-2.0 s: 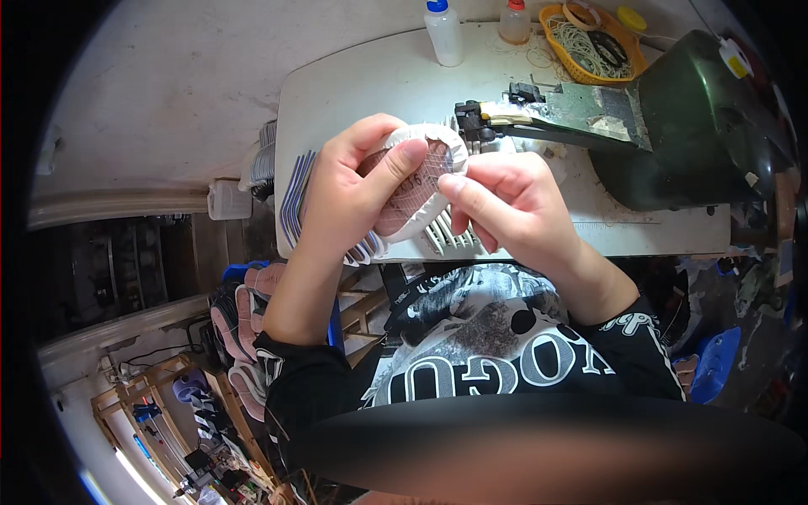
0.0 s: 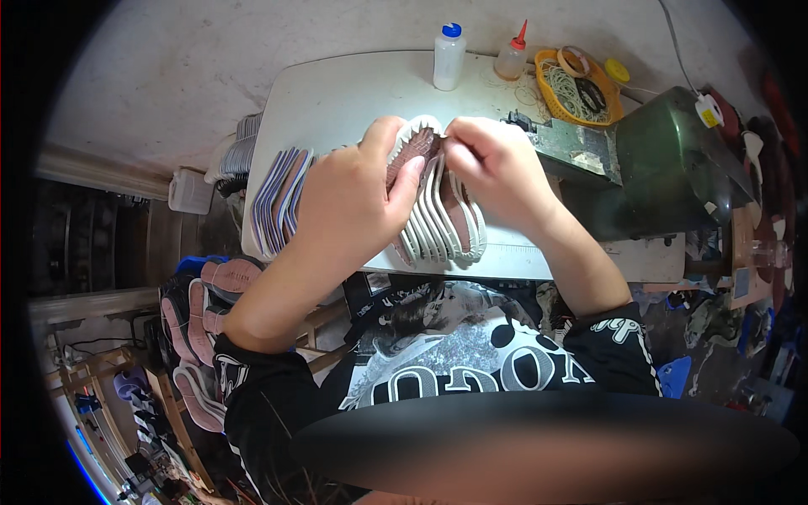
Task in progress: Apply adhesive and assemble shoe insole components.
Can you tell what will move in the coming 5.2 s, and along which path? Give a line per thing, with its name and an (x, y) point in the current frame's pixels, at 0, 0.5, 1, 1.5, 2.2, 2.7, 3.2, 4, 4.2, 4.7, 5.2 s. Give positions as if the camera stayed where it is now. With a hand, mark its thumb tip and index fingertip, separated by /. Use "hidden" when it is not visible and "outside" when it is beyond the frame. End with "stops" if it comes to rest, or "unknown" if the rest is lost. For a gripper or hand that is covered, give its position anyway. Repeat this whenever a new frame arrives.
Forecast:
pink insole with white folded edge: (409, 154) (437, 156) (413, 216) (414, 210) (427, 202) (429, 214) (418, 199) (425, 196) (427, 194) (410, 203) (334, 201)
left hand: (418, 168)/(407, 135) (427, 183)/(430, 150) (439, 187)/(449, 158) (437, 192)/(444, 162) (424, 177)/(440, 143) (437, 208)/(447, 167) (425, 185)/(433, 161) (439, 177)/(439, 150) (436, 174)/(438, 150) (422, 172)/(426, 147) (306, 111)/(336, 150)
right hand: (447, 152)/(459, 150) (448, 175)/(462, 171) (479, 173)/(481, 195) (455, 181)/(459, 203) (466, 198)/(474, 206) (478, 206)/(478, 213) (461, 192)/(462, 203) (469, 194)/(453, 196) (475, 185)/(460, 182) (515, 175)/(507, 211) (510, 203)/(520, 241)

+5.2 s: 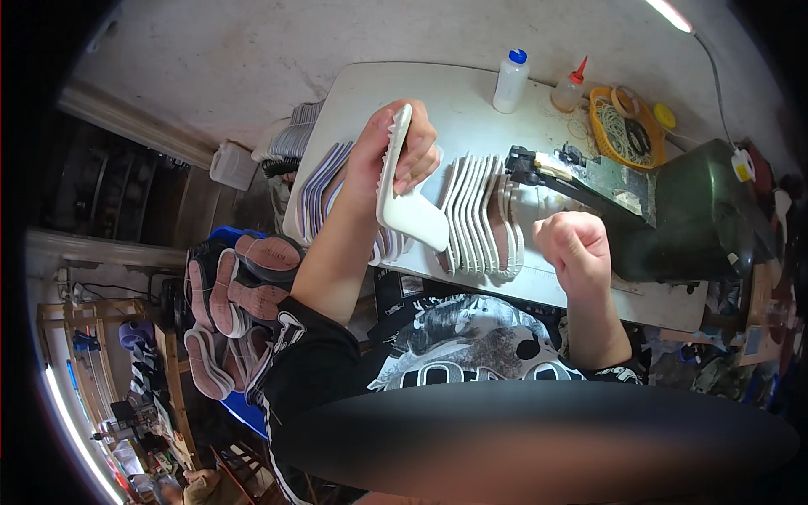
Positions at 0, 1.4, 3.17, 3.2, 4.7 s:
pink insole with white folded edge: (398, 196) (413, 189) (461, 232) (461, 232) (462, 223)
left hand: (386, 108)/(406, 150) (388, 99)/(413, 135) (470, 195)/(492, 189) (473, 193)/(491, 186) (461, 184)/(475, 173)
right hand: (557, 226)/(559, 262) (528, 183)/(504, 158) (497, 200)/(482, 199) (499, 200)/(484, 198) (493, 194)/(491, 198)

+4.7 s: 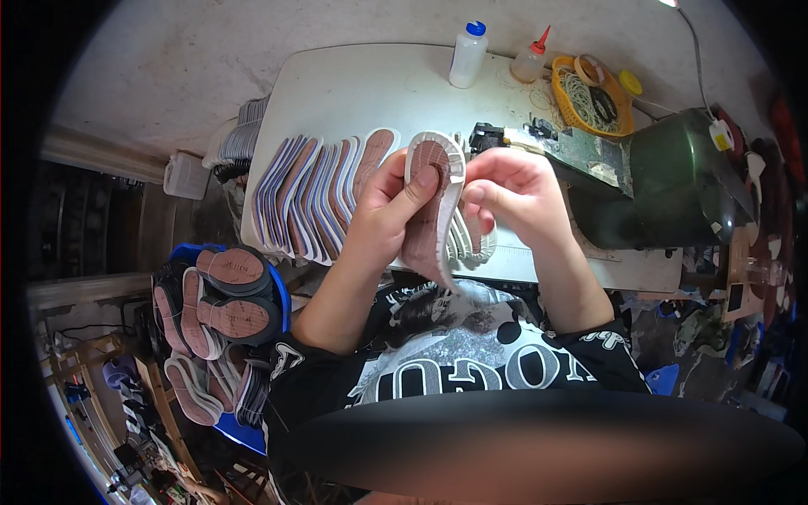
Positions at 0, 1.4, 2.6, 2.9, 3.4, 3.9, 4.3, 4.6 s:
pink insole with white folded edge: (432, 217) (439, 229) (445, 219) (439, 214) (412, 239) (430, 284) (429, 285) (432, 277)
left hand: (427, 173)/(441, 159) (436, 176)/(452, 158) (437, 171)/(445, 154) (432, 138)/(460, 149) (442, 135)/(461, 175) (492, 221)/(506, 259) (482, 226)/(492, 260) (447, 174)/(468, 197)
right hand: (464, 182)/(462, 186) (470, 178)/(463, 190) (467, 204)/(468, 190) (463, 209)/(462, 166) (447, 271)/(465, 178) (504, 235)/(516, 183) (525, 214)/(505, 178) (510, 204)/(508, 160)

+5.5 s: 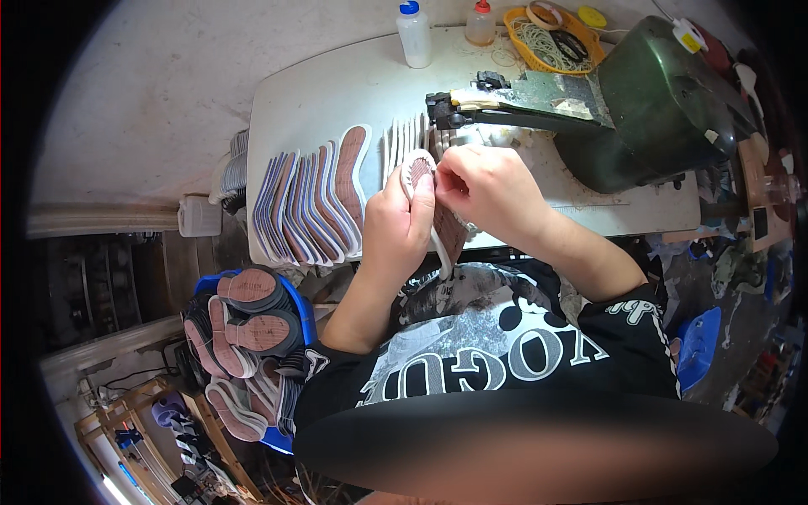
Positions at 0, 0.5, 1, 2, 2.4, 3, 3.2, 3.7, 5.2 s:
pink insole with white folded edge: (439, 220) (436, 224) (422, 228) (423, 225) (417, 236) (418, 231) (403, 242) (407, 235) (395, 222)
left hand: (426, 181)/(425, 175) (423, 183)/(420, 174) (409, 180)/(408, 173) (414, 189)/(395, 163) (391, 190)/(403, 168) (397, 193)/(397, 185) (387, 183)/(395, 189) (401, 182)/(391, 198) (295, 144)/(376, 132)
right hand: (447, 178)/(452, 173) (436, 188)/(441, 180) (431, 180)/(436, 169) (431, 190)/(444, 182) (419, 162)/(423, 193) (423, 186)/(444, 186) (409, 200)/(431, 202) (416, 201)/(417, 196) (366, 209)/(397, 167)

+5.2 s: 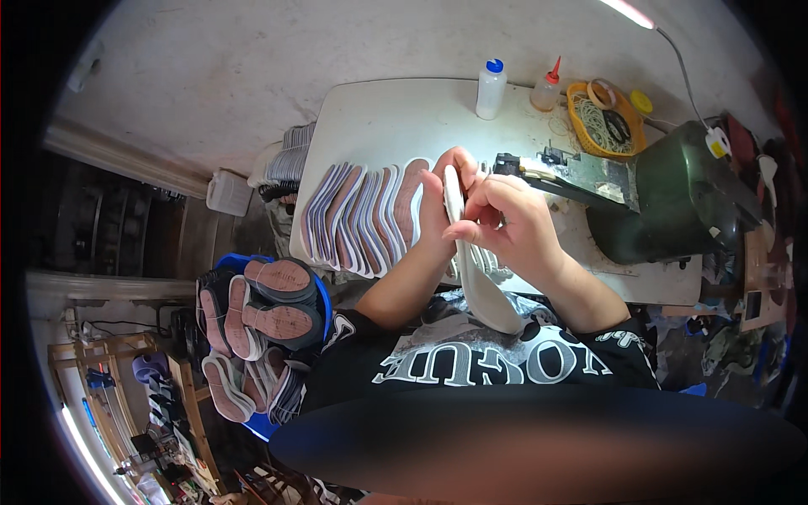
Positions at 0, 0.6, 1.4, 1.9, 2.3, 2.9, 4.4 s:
pink insole with white folded edge: (470, 259) (480, 215) (520, 227) (528, 204) (464, 207) (449, 217) (449, 217)
pink insole with white fabric border: (407, 208) (407, 208) (407, 208) (407, 208) (407, 211) (405, 194) (498, 178)
left hand: (404, 173)/(464, 182) (475, 163)/(473, 166) (518, 178)/(514, 193) (518, 153)/(513, 172) (419, 159)/(413, 169) (411, 198)/(401, 203) (514, 142)/(507, 133)
right hand: (450, 243)/(478, 216) (497, 178)/(501, 178) (533, 231)/(516, 221) (547, 202)/(530, 201) (466, 229)/(478, 237) (470, 267)/(473, 229) (526, 206)/(506, 201)

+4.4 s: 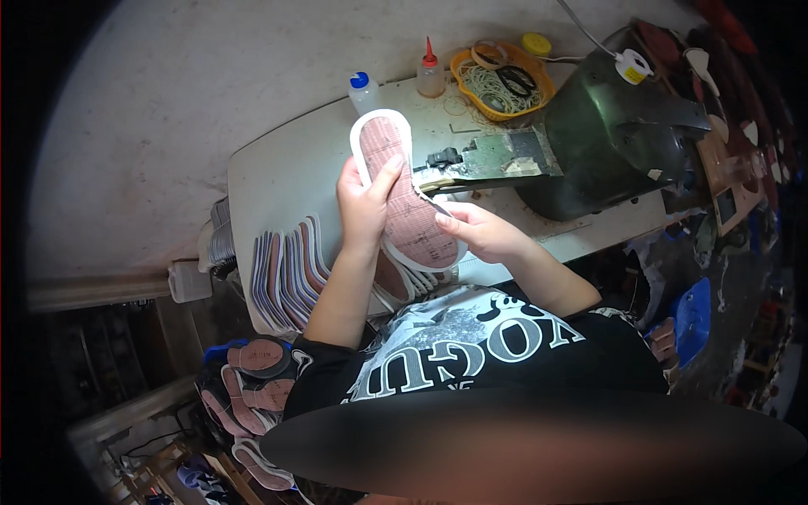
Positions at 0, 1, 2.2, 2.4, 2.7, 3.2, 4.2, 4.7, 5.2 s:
pink insole with white fabric border: (401, 196) (407, 186) (387, 200) (386, 207) (409, 234) (441, 220) (420, 175) (410, 184) (387, 202)
left hand: (397, 159)/(389, 150) (410, 146)/(400, 127) (403, 171)/(390, 173) (403, 175)/(390, 181) (414, 188)/(402, 206) (424, 186)/(410, 212) (400, 128)/(378, 100) (419, 178)/(403, 158) (416, 174)/(393, 184)
right hand: (431, 224)/(412, 223) (425, 212)/(411, 217) (431, 184)/(410, 196) (435, 179)/(415, 194) (439, 181)/(425, 193) (443, 200)/(434, 206) (430, 205)/(423, 212) (434, 183)/(416, 194) (436, 176)/(417, 194)

